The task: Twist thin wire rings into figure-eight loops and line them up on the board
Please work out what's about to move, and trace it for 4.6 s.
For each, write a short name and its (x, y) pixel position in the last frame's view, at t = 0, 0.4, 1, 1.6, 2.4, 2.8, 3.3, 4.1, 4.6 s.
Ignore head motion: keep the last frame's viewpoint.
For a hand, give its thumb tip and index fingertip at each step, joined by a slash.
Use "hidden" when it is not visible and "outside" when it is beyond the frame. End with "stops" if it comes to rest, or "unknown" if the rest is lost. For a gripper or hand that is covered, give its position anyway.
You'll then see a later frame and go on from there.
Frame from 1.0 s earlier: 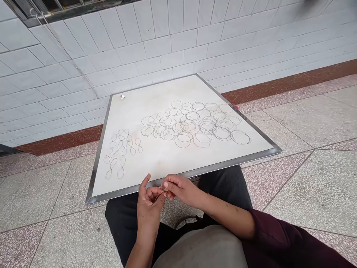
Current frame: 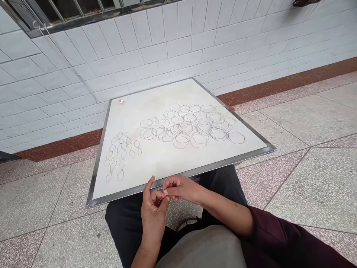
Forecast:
left hand: (168, 194)/(153, 178) (168, 194)/(154, 179) (169, 195)/(155, 181) (169, 197)/(160, 182) (166, 194)/(155, 181) (161, 195)/(155, 184) (167, 200)/(154, 183) (163, 199)/(153, 184) (159, 194)/(149, 180)
right hand: (163, 193)/(166, 193) (162, 193)/(166, 193) (160, 182)/(164, 195) (164, 197)/(162, 196) (160, 191)/(162, 195) (161, 190)/(162, 194) (160, 189)/(162, 191) (160, 188)/(162, 191) (160, 196)/(163, 198)

